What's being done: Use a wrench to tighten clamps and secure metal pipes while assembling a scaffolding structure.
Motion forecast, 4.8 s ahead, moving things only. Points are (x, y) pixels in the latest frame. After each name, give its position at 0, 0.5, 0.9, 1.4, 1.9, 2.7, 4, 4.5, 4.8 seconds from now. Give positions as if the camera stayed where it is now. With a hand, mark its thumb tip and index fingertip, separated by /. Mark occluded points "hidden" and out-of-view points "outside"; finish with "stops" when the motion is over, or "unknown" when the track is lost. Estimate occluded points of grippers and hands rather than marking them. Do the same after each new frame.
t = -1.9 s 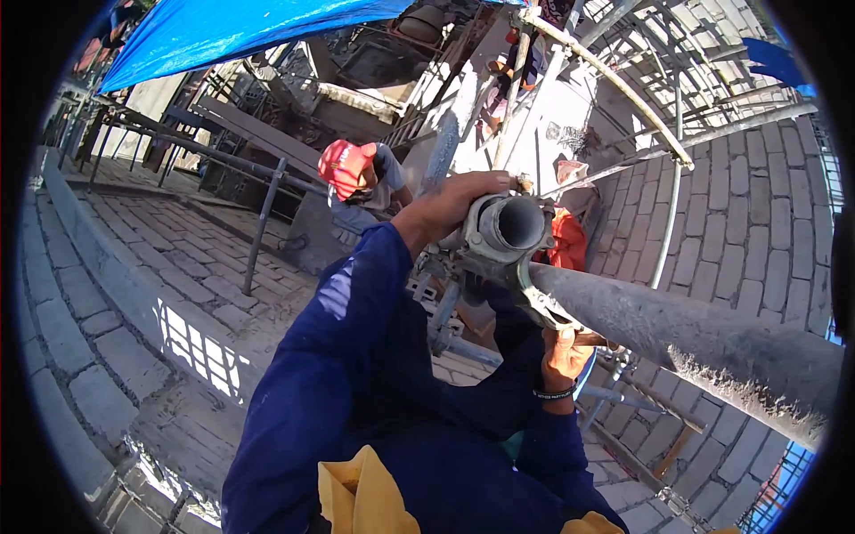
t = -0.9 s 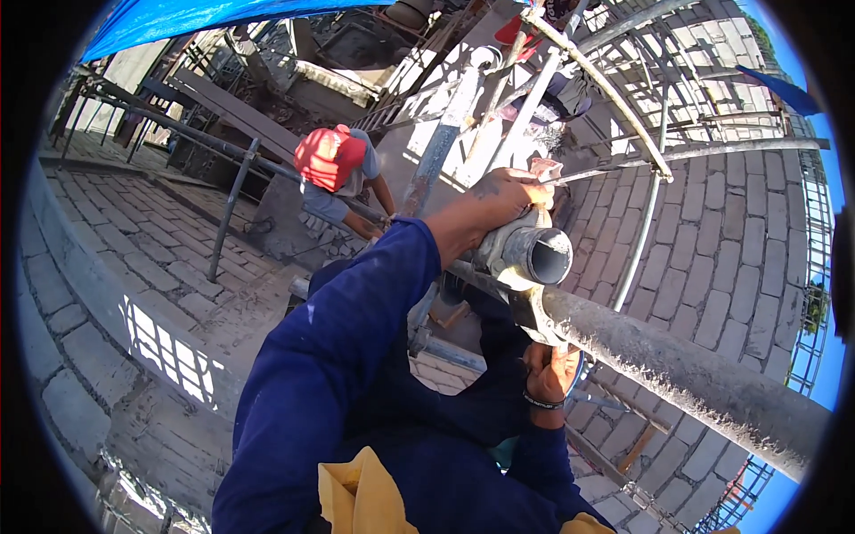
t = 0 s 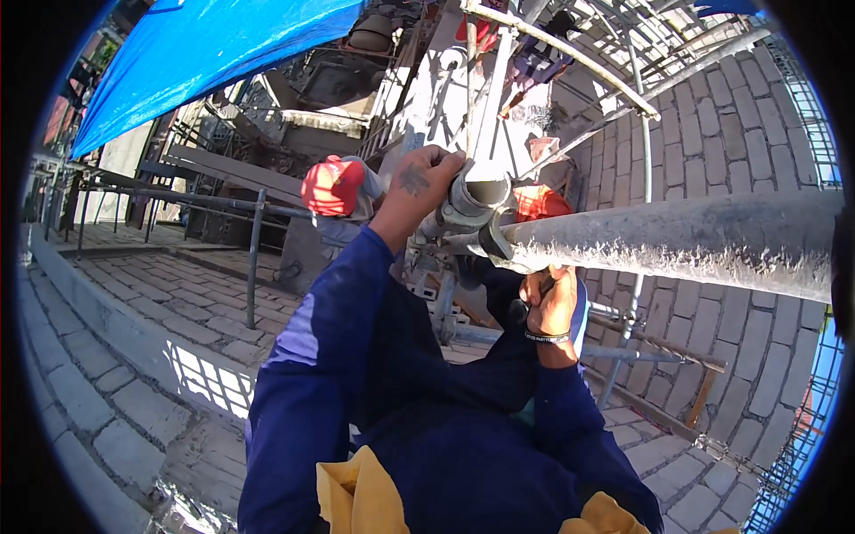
metal swivel scaffold clamp: (481, 232) (468, 217) (470, 214) (482, 217) (469, 200) (497, 206) (485, 221) stops
left hand: (460, 156)/(455, 166) (430, 151)/(443, 149) (425, 156)/(432, 161) (431, 164)/(438, 163) (423, 162)/(429, 159) (448, 157)/(447, 160) (452, 152)/(449, 159) (463, 155)/(450, 166) (458, 144)/(452, 162)
right hand: (557, 263)/(549, 249) (541, 237)/(528, 231) (543, 204)/(534, 193) (547, 189)/(528, 184) (528, 179)/(513, 171) (552, 193)/(546, 175) (555, 210)/(545, 194) stops

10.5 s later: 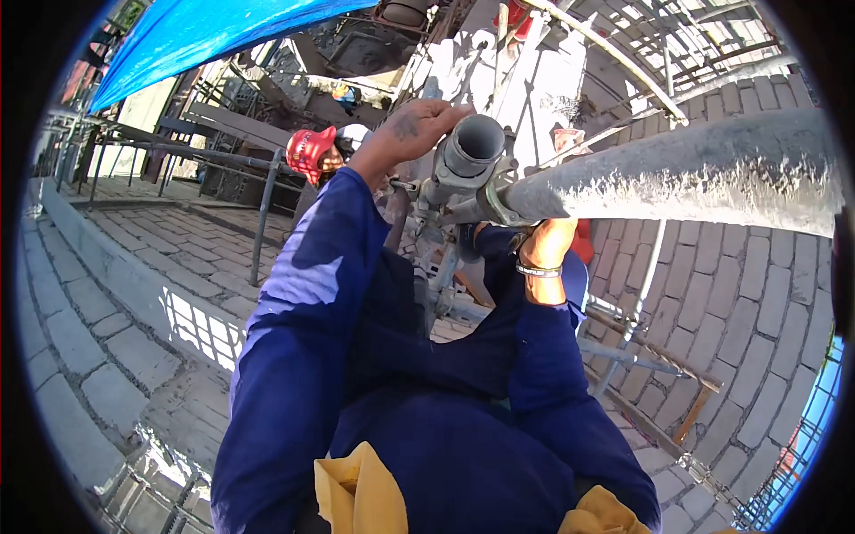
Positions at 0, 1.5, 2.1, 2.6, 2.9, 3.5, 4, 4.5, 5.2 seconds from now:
metal wrench: hidden (558, 164) (576, 148) (587, 139) (590, 137) (521, 100) (564, 114) hidden hidden
metal swivel scaffold clamp: (481, 190) (464, 179) (486, 191) (486, 191) (512, 185) (499, 190) (487, 183) hidden hidden
left hand: (461, 114)/(461, 122) (436, 100)/(444, 97) (784, 216)/(791, 190) (448, 196)/(471, 215) (492, 208)/(548, 208) (464, 197)/(530, 174) (473, 190)/(531, 178) (553, 226)/(518, 145) (570, 190)/(529, 126)
right hand: (566, 196)/(551, 179) (538, 175)/(522, 177) (547, 192)/(534, 186) (547, 178)/(550, 165) (567, 174)/(566, 174) (522, 128)/(525, 139) (549, 131)/(543, 142) (541, 139)/(535, 125) (530, 141)/(519, 122)

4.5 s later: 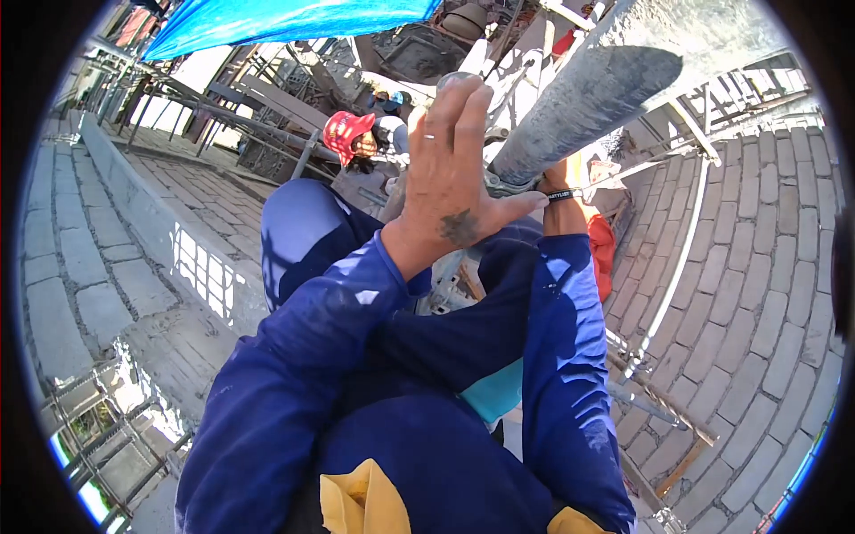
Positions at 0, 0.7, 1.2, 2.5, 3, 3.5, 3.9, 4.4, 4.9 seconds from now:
metal wrench: hidden hidden hidden hidden (534, 141) (513, 103) (518, 117) (514, 115) (523, 117)
metal swivel scaffold clamp: hidden hidden hidden hidden (509, 176) (463, 178) (478, 142) (480, 138) (466, 212)
left hand: (535, 191)/(493, 95) (561, 163)/(519, 93) (555, 158)/(517, 94) (559, 157)/(533, 104) (541, 168)/(519, 116) (665, 111)/(679, 121) (737, 138)/(666, 70) (671, 67)/(661, 94) (460, 228)/(452, 207)
right hand: (550, 130)/(547, 118) (536, 128)/(528, 111) (528, 116)/(519, 99) (522, 131)/(518, 128) (522, 118)/(521, 124) (500, 127)/(494, 132) (508, 153)/(510, 152) stops

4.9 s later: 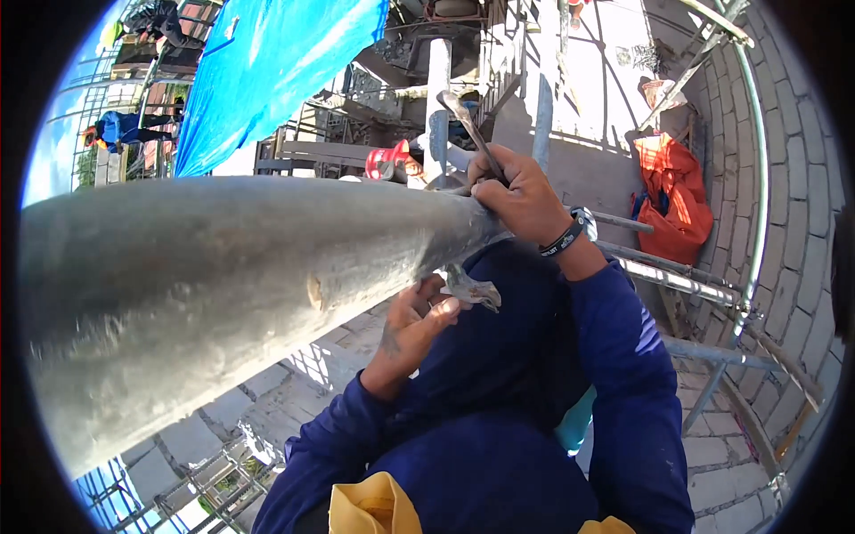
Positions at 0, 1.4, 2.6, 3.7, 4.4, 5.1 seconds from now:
metal wrench: (476, 136) (546, 111) hidden hidden hidden (469, 112)
metal swivel scaffold clamp: (457, 274) (464, 218) (457, 196) (437, 196) (421, 188) (440, 227)
left hand: (450, 298)/(449, 267) (476, 238)/(522, 211) (443, 206)/(486, 169) (340, 176)/(387, 141) (307, 163)/(375, 130) (428, 204)/(440, 124)
right hand: (478, 189)/(474, 183) (553, 136)/(555, 143) (498, 131)/(492, 116) (482, 127)/(485, 137) (471, 111)/(477, 116) (466, 124)/(476, 128)

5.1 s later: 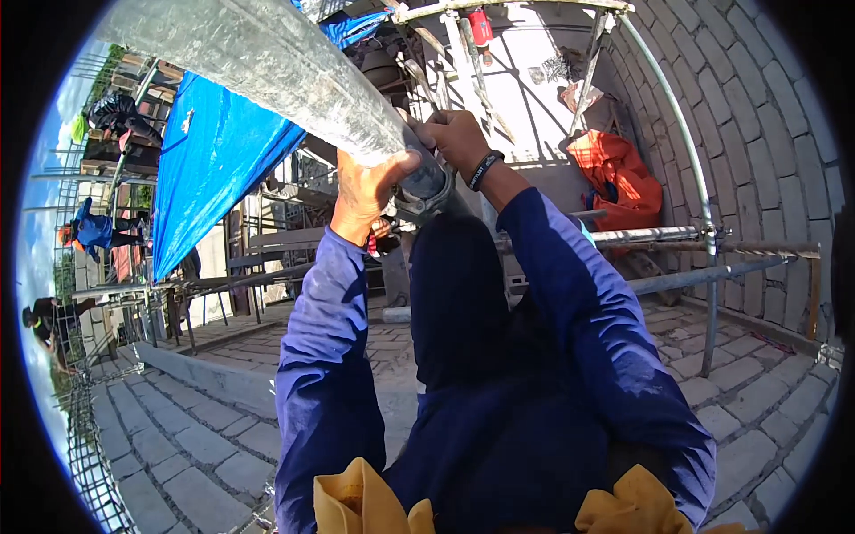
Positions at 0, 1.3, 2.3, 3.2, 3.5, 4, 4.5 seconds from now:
metal wrench: (417, 127) (409, 97) (469, 163) (481, 182) (448, 143) (407, 141) (391, 148)
metal swivel scaffold clamp: (417, 200) (419, 190) hidden hidden hidden (428, 199) (392, 173)
left hand: (408, 157)/(403, 122) (394, 172)/(385, 109) (460, 155)/(438, 155) (452, 163)/(397, 150) (455, 167)/(396, 152) (431, 180)/(389, 170) (415, 191)/(349, 194)
right hand: (417, 134)/(424, 138) (401, 131)/(408, 135) (423, 130)/(417, 141) (435, 133)/(432, 144) (433, 143)/(423, 149) (413, 168)/(415, 176) (405, 169)/(411, 172)

